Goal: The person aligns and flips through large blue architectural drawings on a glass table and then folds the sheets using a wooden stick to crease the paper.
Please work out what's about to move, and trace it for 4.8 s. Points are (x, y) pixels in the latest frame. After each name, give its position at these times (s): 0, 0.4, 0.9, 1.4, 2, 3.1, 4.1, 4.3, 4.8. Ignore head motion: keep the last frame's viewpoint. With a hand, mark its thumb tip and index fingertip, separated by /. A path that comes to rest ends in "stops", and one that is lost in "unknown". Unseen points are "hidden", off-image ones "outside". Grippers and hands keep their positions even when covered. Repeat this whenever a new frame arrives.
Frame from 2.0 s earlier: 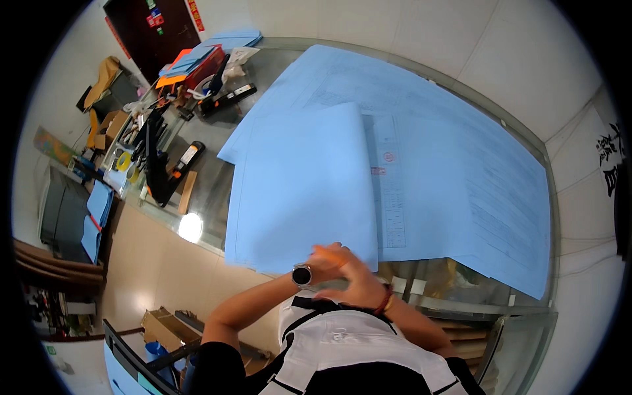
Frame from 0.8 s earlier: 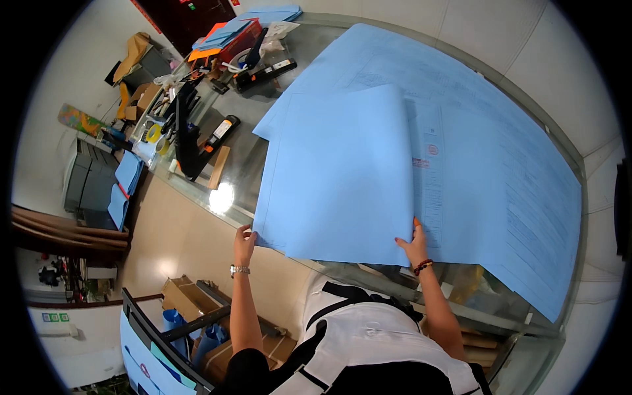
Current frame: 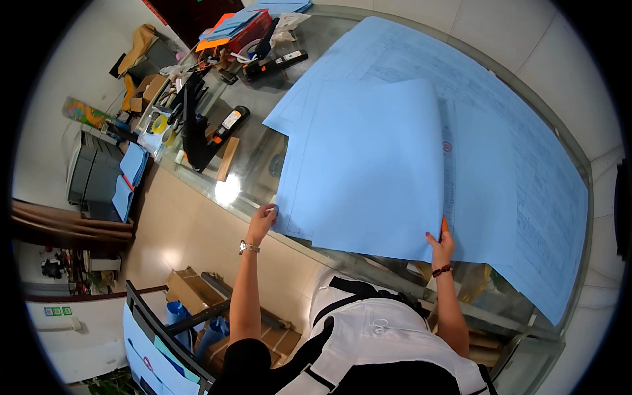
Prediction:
bundle of smaller blue drawing sheets: (365, 168) (367, 167) (370, 168) (379, 172) (427, 176) (444, 183) (411, 177) (412, 182) (505, 237)
blue cover sheet with Chinese title and red stamp: hidden hidden hidden hidden (408, 166) (427, 173) (399, 173) (399, 177) (487, 225)
left hand: (275, 211)/(272, 207) (276, 208)/(271, 206) (277, 210)/(271, 209) (276, 199)/(275, 201) (280, 190)/(275, 195) (274, 187)/(274, 192) (311, 199)/(309, 191) (315, 204)/(312, 193) (422, 202)/(421, 192)
right hand: (428, 234)/(438, 218) (422, 233)/(431, 220) (419, 230)/(430, 217) (407, 254)/(403, 234) (470, 230)/(460, 231) (479, 256)/(481, 266) (398, 248)/(424, 222) (443, 242)/(457, 238) (480, 301)/(485, 299)

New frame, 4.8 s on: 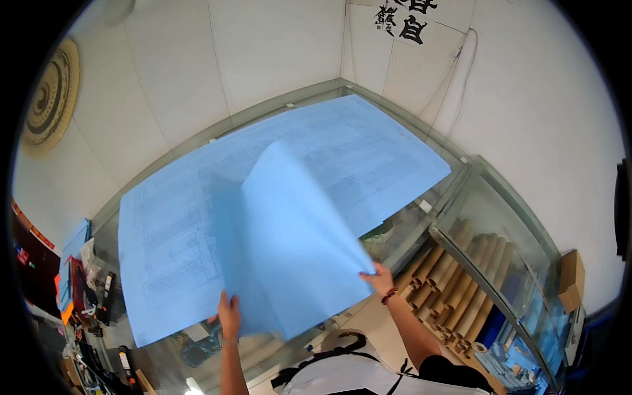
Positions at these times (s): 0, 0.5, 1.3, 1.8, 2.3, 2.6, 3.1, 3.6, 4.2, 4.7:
bundle of smaller blue drawing sheets: (286, 247) (504, 232) (509, 254) stops
large blue floor plan sheet: (286, 178) (286, 178) (286, 178) (239, 214) (239, 212) (237, 212) (227, 204) (252, 201) (276, 200) (278, 180)
left hand: (234, 296)/(228, 292) (234, 311)/(219, 288) (235, 301)/(230, 283) (232, 294)/(230, 282) (228, 284)/(226, 282) (219, 290)/(222, 278) (157, 296)/(164, 294) (174, 296)/(173, 297) (200, 342)/(203, 340) (189, 332)/(192, 332)
right hand: (360, 274)/(364, 267) (500, 276)/(499, 276) (419, 254)/(418, 247) (269, 290)/(268, 287) (276, 258)/(274, 262) (293, 247)/(293, 248) (291, 232)/(293, 232) (360, 211)/(359, 212) (387, 223)/(393, 225) (373, 203)/(384, 201)

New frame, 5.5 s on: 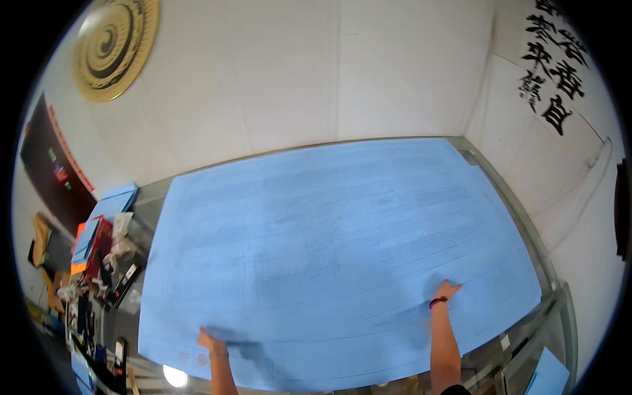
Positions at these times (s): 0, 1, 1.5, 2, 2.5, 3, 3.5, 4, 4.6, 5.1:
large blue floor plan sheet: (326, 232) (308, 227) (291, 231) (298, 287) (296, 300) (306, 295) (336, 302) (337, 292) stops
left hand: (201, 323)/(205, 320) (194, 316)/(196, 315) (200, 320)/(200, 323) outside outside outside outside outside outside outside
right hand: (449, 276)/(456, 274) (448, 267)/(450, 268) (449, 267)/(447, 266) (461, 320)/(460, 318) (446, 340)/(446, 337) (468, 356)/(466, 355) (442, 382)/(445, 380) (446, 382)/(446, 383) (370, 352)/(387, 335) (371, 349)/(388, 332)

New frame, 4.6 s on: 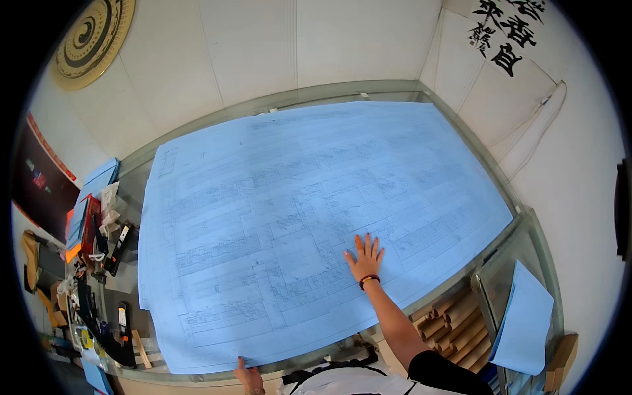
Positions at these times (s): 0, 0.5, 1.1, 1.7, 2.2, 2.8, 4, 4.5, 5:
bundle of smaller blue drawing sheets: (523, 322) (523, 322) (527, 323) (520, 325) (518, 318) (538, 322) (553, 316) (471, 349) (471, 349)
blue cover sheet with Chinese title and red stamp: hidden hidden hidden hidden hidden hidden (532, 316) (527, 317) (492, 314)
large blue floor plan sheet: (311, 217) (308, 218) (304, 195) stops
left hand: (239, 358)/(239, 354) (240, 358)/(240, 355) (245, 361)/(255, 359) (299, 327)/(302, 330) (438, 318)/(435, 317) (479, 308)/(473, 309) (490, 298)/(484, 295) (448, 325)/(444, 316) (303, 358)/(289, 349)
right hand: (347, 253)/(359, 236) (347, 251)/(359, 234) (494, 320)/(509, 326) (496, 369)/(503, 370) (511, 368)/(525, 363) (505, 366)/(513, 355) (491, 355)/(505, 341) (507, 347)/(507, 342) (447, 317)/(449, 307)

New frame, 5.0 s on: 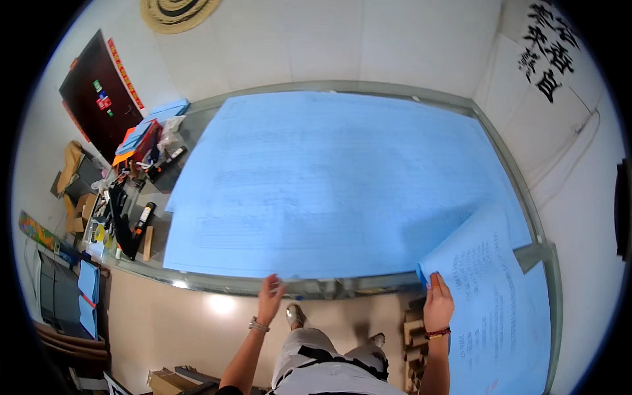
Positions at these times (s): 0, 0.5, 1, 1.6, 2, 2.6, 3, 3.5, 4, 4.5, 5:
blue cover sheet with Chinese title and red stamp: (479, 301) (358, 231) (307, 195) (305, 206) (269, 212) (262, 212) (263, 211) (268, 218) stops
left hand: (284, 288)/(276, 276) (200, 271)/(180, 265) (192, 268)/(169, 261) (184, 266)/(171, 260) (168, 264)/(173, 262) (169, 261)/(172, 258) (169, 261)/(172, 257) (167, 264)/(170, 261) (166, 263)/(169, 259) (164, 263)/(167, 260) (170, 245)/(168, 243)
right hand: (431, 287)/(435, 277) (283, 210)/(284, 199) (275, 250)/(268, 241) (270, 270)/(254, 263) (222, 273)/(209, 266) (213, 273)/(201, 269) (212, 275)/(201, 269) (234, 280)/(230, 260) (314, 288)/(316, 270) stops

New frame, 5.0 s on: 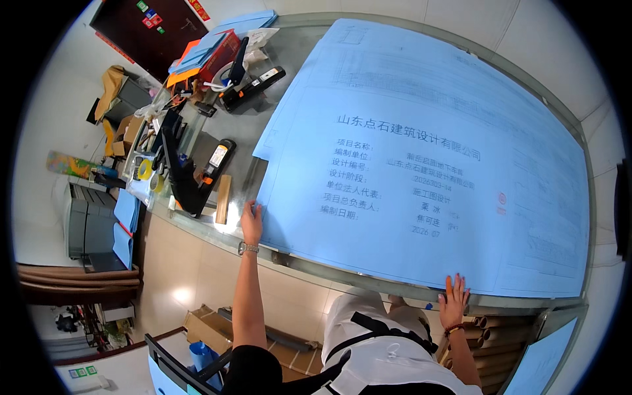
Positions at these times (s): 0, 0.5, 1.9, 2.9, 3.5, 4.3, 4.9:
large blue floor plan sheet: (439, 148) (439, 148) (439, 148) (439, 148) (430, 161) (431, 165) (444, 164)
left hand: (259, 205)/(254, 202) (258, 207)/(257, 203) (330, 204)/(326, 186) (465, 139)/(462, 132) (476, 144)/(468, 128) stops
right hand: (443, 296)/(450, 277) (443, 296)/(449, 278) (438, 296)/(446, 278) (523, 164)/(520, 160) (462, 85)/(466, 73) (528, 109)/(532, 107) (563, 153)/(565, 154)

